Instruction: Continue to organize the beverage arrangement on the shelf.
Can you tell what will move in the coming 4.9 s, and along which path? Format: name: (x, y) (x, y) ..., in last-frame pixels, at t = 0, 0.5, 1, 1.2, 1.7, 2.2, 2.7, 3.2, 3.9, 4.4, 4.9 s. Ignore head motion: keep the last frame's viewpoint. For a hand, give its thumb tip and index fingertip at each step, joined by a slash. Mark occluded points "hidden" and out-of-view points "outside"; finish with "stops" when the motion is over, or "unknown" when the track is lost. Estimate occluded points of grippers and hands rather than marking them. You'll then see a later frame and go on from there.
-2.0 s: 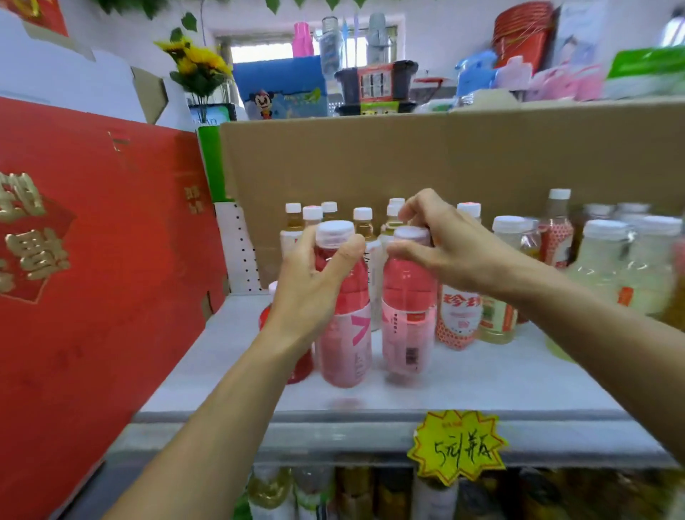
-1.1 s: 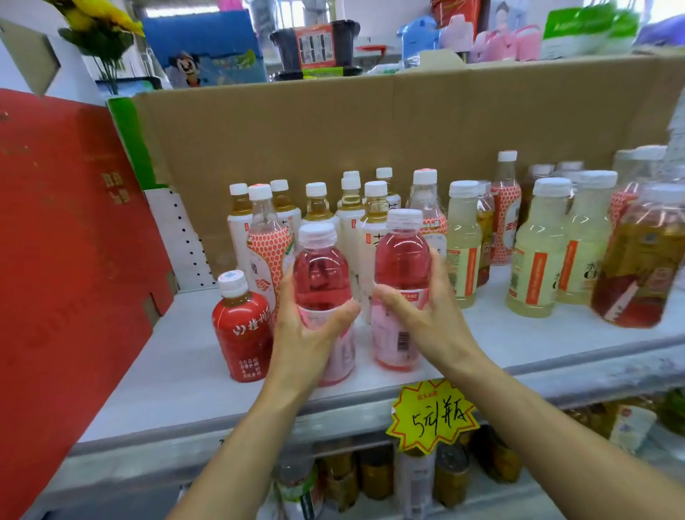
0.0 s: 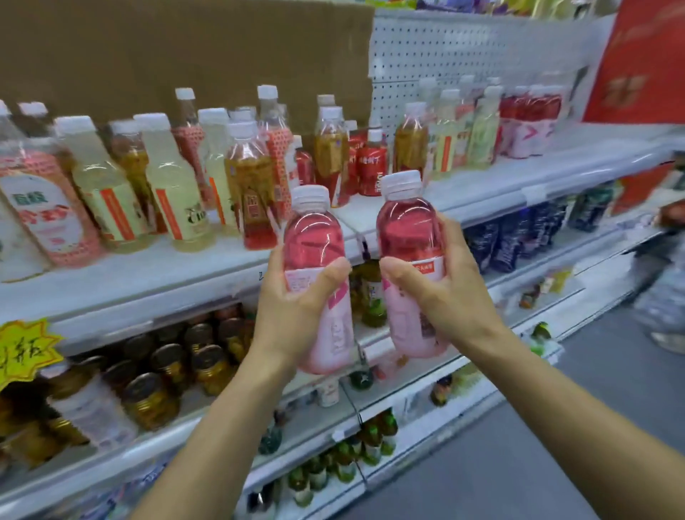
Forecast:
pink vitamin water bottle: (318, 281) (475, 219) (557, 162) (584, 146) (575, 125) (560, 122) stops
pink vitamin water bottle: (413, 266) (537, 218) (595, 170) (610, 155) (594, 121) (570, 124) (566, 127) stops
pale yellow lemon drink bottle: (484, 129) (484, 129) (484, 129) (484, 129) (484, 129) (484, 129) (484, 129) (484, 129) (491, 134) (498, 136) (509, 131)
small red hawthorn juice bottle: hidden (495, 135) (495, 135) (495, 135) (495, 135) (495, 135) (495, 135) (495, 135) (501, 141) (497, 145) (467, 149)
left hand: (347, 263)/(318, 239) (500, 205)/(471, 195) (580, 145)/(551, 146) (601, 132)/(576, 132) (588, 123)/(567, 113) (579, 120)/(541, 114) (552, 129)/(534, 108) (509, 105)/(486, 86) (506, 102)/(483, 81) (507, 104)/(486, 81) (509, 105)/(496, 81)
right hand: (384, 261)/(412, 213) (524, 207)/(541, 183) (598, 154)/(599, 140) (609, 141)/(611, 132) (594, 119)/(598, 105) (570, 123)/(573, 107) (587, 99)/(601, 77) (510, 114)/(504, 96) (500, 137)/(492, 125) (498, 143)/(488, 126) (478, 142)/(467, 127)

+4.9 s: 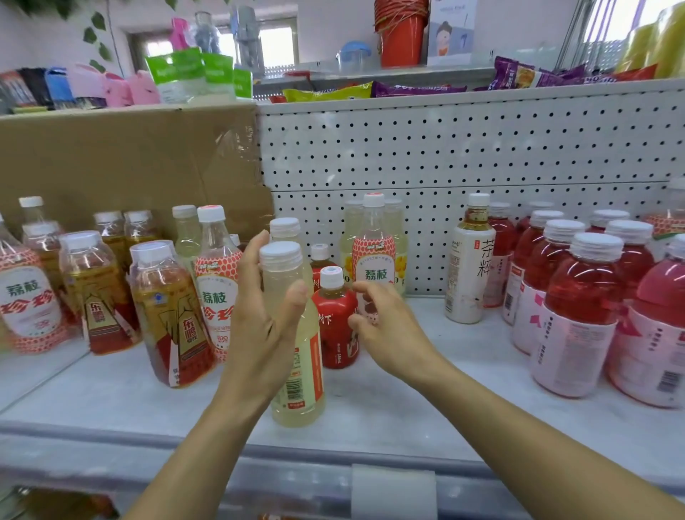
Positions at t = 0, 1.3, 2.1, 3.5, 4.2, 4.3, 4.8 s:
pale yellow lemon drink bottle: (291, 335) (400, 318) (425, 293) (428, 286) (404, 275) stops
pale yellow lemon drink bottle: (289, 238) (293, 328) (296, 323) (351, 251) stops
small red hawthorn juice bottle: (320, 268) (320, 268) (320, 268) (320, 268) (309, 300) (304, 307) (301, 294)
pink-patterned lychee soda bottle: (374, 263) (374, 263) (372, 272) (481, 312) stops
left hand: (305, 278)/(275, 229) (301, 266)/(305, 264) (305, 266)/(299, 255) (350, 225)/(334, 205) (319, 256)/(322, 247) (313, 261)/(317, 246) (233, 212)/(194, 186)
right hand: (350, 314)/(349, 281) (373, 318)/(396, 282) (358, 213)/(349, 201) (422, 242)/(413, 233) (353, 170)/(354, 162) (321, 237)/(324, 221) (313, 301)/(311, 277)

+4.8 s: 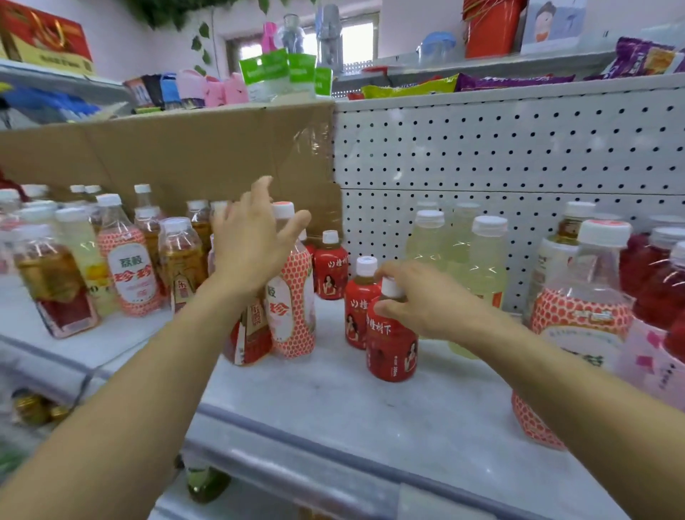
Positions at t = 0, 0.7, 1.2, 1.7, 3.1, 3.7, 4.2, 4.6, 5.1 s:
small red hawthorn juice bottle: (392, 335) (382, 315) (382, 315) (385, 329) (326, 290) stops
small red hawthorn juice bottle: (362, 305) (362, 305) (362, 305) (361, 308) (287, 284) stops
pink-patterned lychee soda bottle: (573, 335) (573, 335) (573, 335) (573, 335) (569, 338) (431, 302) (431, 300) (443, 324) outside
white-label tea bottle: (559, 263) (559, 263) (559, 263) (559, 263) (559, 263) (558, 278) (553, 302) (587, 372) outside
amber iced tea bottle: (245, 316) (177, 299) (165, 303) stops
pink-patterned lychee soda bottle: (289, 284) (270, 280) (210, 280) stops
left hand: (304, 208)/(272, 181) (208, 257)/(205, 226) (167, 234)/(148, 199) (371, 274)/(387, 258) (510, 378)/(497, 293) (460, 335)/(433, 287) (455, 337)/(430, 289) (468, 364)/(439, 304) outside
right hand: (374, 304)/(374, 279) (242, 299)/(272, 263) (234, 293)/(260, 244) (378, 295)/(384, 283) (553, 320)/(630, 295) (534, 281)/(603, 255) (523, 295)/(567, 281) (533, 370)/(585, 319) outside

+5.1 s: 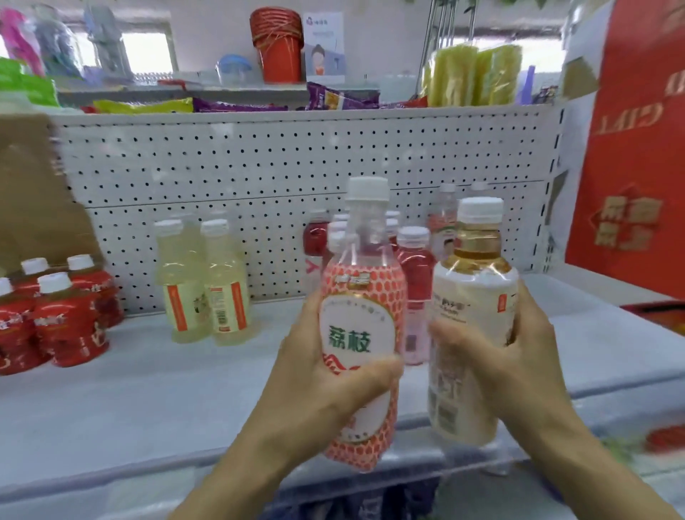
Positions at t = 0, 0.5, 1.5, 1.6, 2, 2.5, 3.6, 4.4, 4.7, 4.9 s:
pink-patterned lychee soda bottle: (362, 327) (553, 255) (541, 246) (541, 246) hidden hidden hidden hidden hidden hidden
white-label tea bottle: (471, 324) (605, 277) (479, 326) (379, 348) outside outside outside outside outside outside
left hand: (402, 372)/(367, 311) (564, 268)/(503, 251) (384, 397)/(407, 342) (312, 432)/(334, 356) outside outside outside outside outside outside
right hand: (429, 327)/(456, 287) (573, 271)/(595, 246) (454, 337)/(460, 274) (343, 367)/(357, 291) outside unknown

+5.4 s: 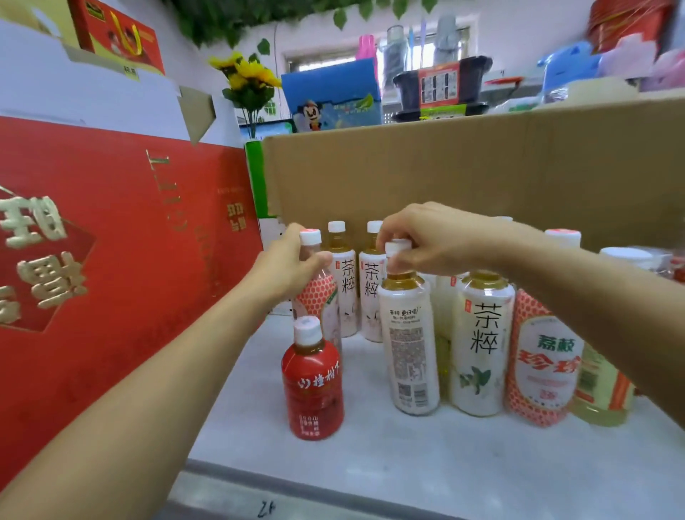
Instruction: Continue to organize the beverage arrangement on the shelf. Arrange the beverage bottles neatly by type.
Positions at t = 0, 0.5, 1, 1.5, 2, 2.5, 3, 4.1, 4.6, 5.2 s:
white-label tea bottle: (409, 329) (357, 305) stops
white-label tea bottle: (481, 335) (481, 335) (472, 330) (432, 313) (432, 313) (432, 313) (432, 313) (432, 313) hidden hidden
pink-patterned lychee soda bottle: (317, 298) (286, 308) (280, 280) (280, 280) (286, 310) (242, 339) (240, 343) outside hidden hidden
pink-patterned lychee soda bottle: (547, 332) (547, 332) (547, 332) (547, 332) (547, 332) (542, 350) (535, 354) hidden hidden hidden
left hand: (331, 254)/(315, 247) (302, 251)/(279, 219) (422, 262)/(418, 225) (404, 257)/(405, 226) (295, 238)/(292, 239) (254, 249)/(254, 258) (280, 353)/(250, 330) unknown
right hand: (385, 261)/(378, 253) (364, 228)/(359, 195) (458, 276)/(454, 267) (437, 264)/(410, 230) (530, 238)/(538, 227) (525, 250)/(518, 268) (495, 389)/(533, 343) unknown

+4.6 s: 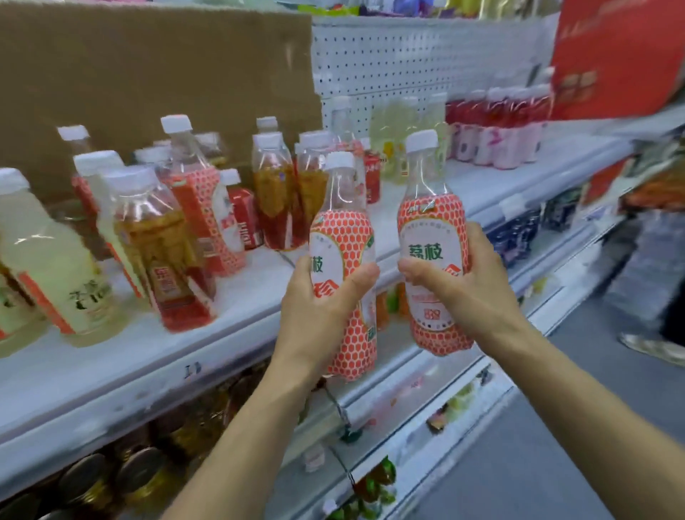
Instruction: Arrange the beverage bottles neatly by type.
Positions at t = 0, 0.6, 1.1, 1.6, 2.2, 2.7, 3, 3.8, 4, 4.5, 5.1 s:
small red hawthorn juice bottle: (369, 174) (369, 174) (369, 174) (369, 174) (369, 174) (369, 174) (369, 174) (369, 174) (369, 174) (371, 163) (392, 151)
small red hawthorn juice bottle: hidden (339, 180) (339, 180) (339, 180) (339, 180) (339, 180) (339, 180) (339, 180) (339, 180) (340, 173) (374, 151)
amber iced tea bottle: (318, 182) (318, 182) (318, 182) (318, 182) (318, 182) (318, 182) (318, 182) (318, 182) (318, 182) (318, 182) (326, 199)
pink-patterned lychee soda bottle: (345, 137) (345, 137) (345, 137) (345, 137) (345, 137) (345, 137) (345, 137) (345, 137) (345, 137) (345, 137) (349, 172)
pink-patterned lychee soda bottle: (344, 270) (532, 176) (642, 131) (633, 100) (552, 102) (534, 105) (554, 99) hidden hidden hidden hidden
pink-patterned lychee soda bottle: (435, 247) (598, 167) (668, 131) (654, 94) (572, 102) (550, 103) (569, 96) hidden hidden hidden hidden
left hand: (380, 262)/(348, 243) (546, 174)/(517, 176) (638, 133)/(603, 137) (638, 102)/(608, 99) (557, 113)/(528, 110) (536, 132)/(506, 123) (574, 138)/(553, 131) (452, 163)/(436, 152) (408, 167)/(371, 155) (371, 182)/(344, 166) (346, 184)/(301, 166)
right hand: (401, 259)/(430, 228) (569, 176)/(588, 159) (642, 142)/(641, 130) (641, 98)/(632, 92) (555, 116)/(562, 101) (537, 129)/(539, 113) (569, 137)/(558, 130) (480, 153)/(471, 149) (442, 155)/(428, 142) (382, 178)/(368, 160) (355, 156)/(325, 131)

